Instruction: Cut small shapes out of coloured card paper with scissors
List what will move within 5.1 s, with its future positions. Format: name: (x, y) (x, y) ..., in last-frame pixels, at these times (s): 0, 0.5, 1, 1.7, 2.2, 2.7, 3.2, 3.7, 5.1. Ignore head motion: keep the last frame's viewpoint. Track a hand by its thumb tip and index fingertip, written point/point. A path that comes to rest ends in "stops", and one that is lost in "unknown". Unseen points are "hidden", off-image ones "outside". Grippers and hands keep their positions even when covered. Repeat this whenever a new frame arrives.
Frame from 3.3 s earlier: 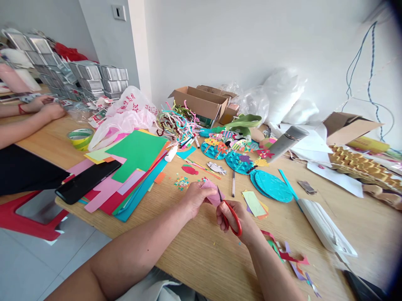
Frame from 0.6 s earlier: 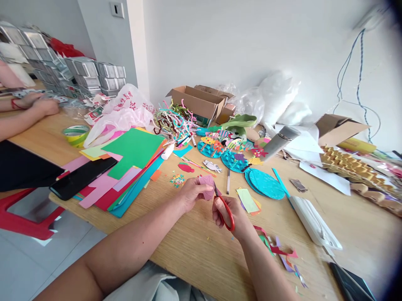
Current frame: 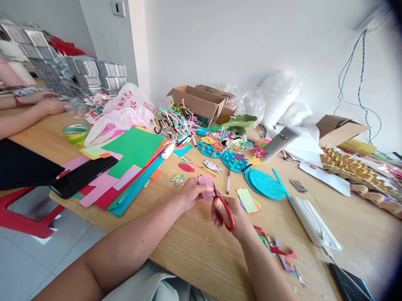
small pink card piece: (206, 186) (207, 186) (209, 181) (208, 183) (207, 184) (207, 184) (210, 180) stops

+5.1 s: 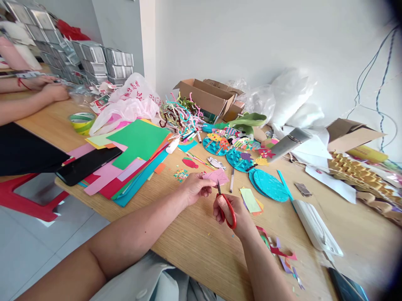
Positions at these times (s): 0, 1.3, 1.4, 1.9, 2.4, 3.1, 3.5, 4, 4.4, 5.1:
small pink card piece: (217, 178) (218, 179) (218, 179) (218, 179) (216, 180) (210, 184) (209, 186) (210, 183) (213, 185) (214, 187)
left hand: (217, 184)/(215, 184) (218, 184)/(216, 184) (218, 184)/(215, 184) (217, 184)/(215, 184) (214, 174)/(212, 177) (215, 176)/(212, 180) (217, 182)/(214, 180) (215, 179)/(212, 176) (217, 183)/(214, 180) (218, 186)/(215, 187)
right hand: (215, 195)/(215, 211) (212, 197)/(217, 212) (212, 198)/(217, 213) (211, 200)/(218, 213) (209, 202)/(218, 214) (208, 207)/(217, 219) (208, 210)/(217, 220) (214, 204)/(218, 218) (222, 197)/(220, 214) (222, 196)/(218, 213)

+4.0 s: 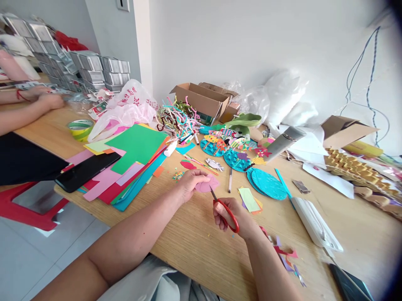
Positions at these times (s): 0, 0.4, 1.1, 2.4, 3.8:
left hand: (212, 180)/(210, 177) (215, 184)/(211, 180) (216, 187)/(213, 187) stops
right hand: (212, 204)/(217, 218) (220, 197)/(218, 215) (219, 196)/(217, 214) (218, 197)/(219, 214) (216, 198)/(219, 215)

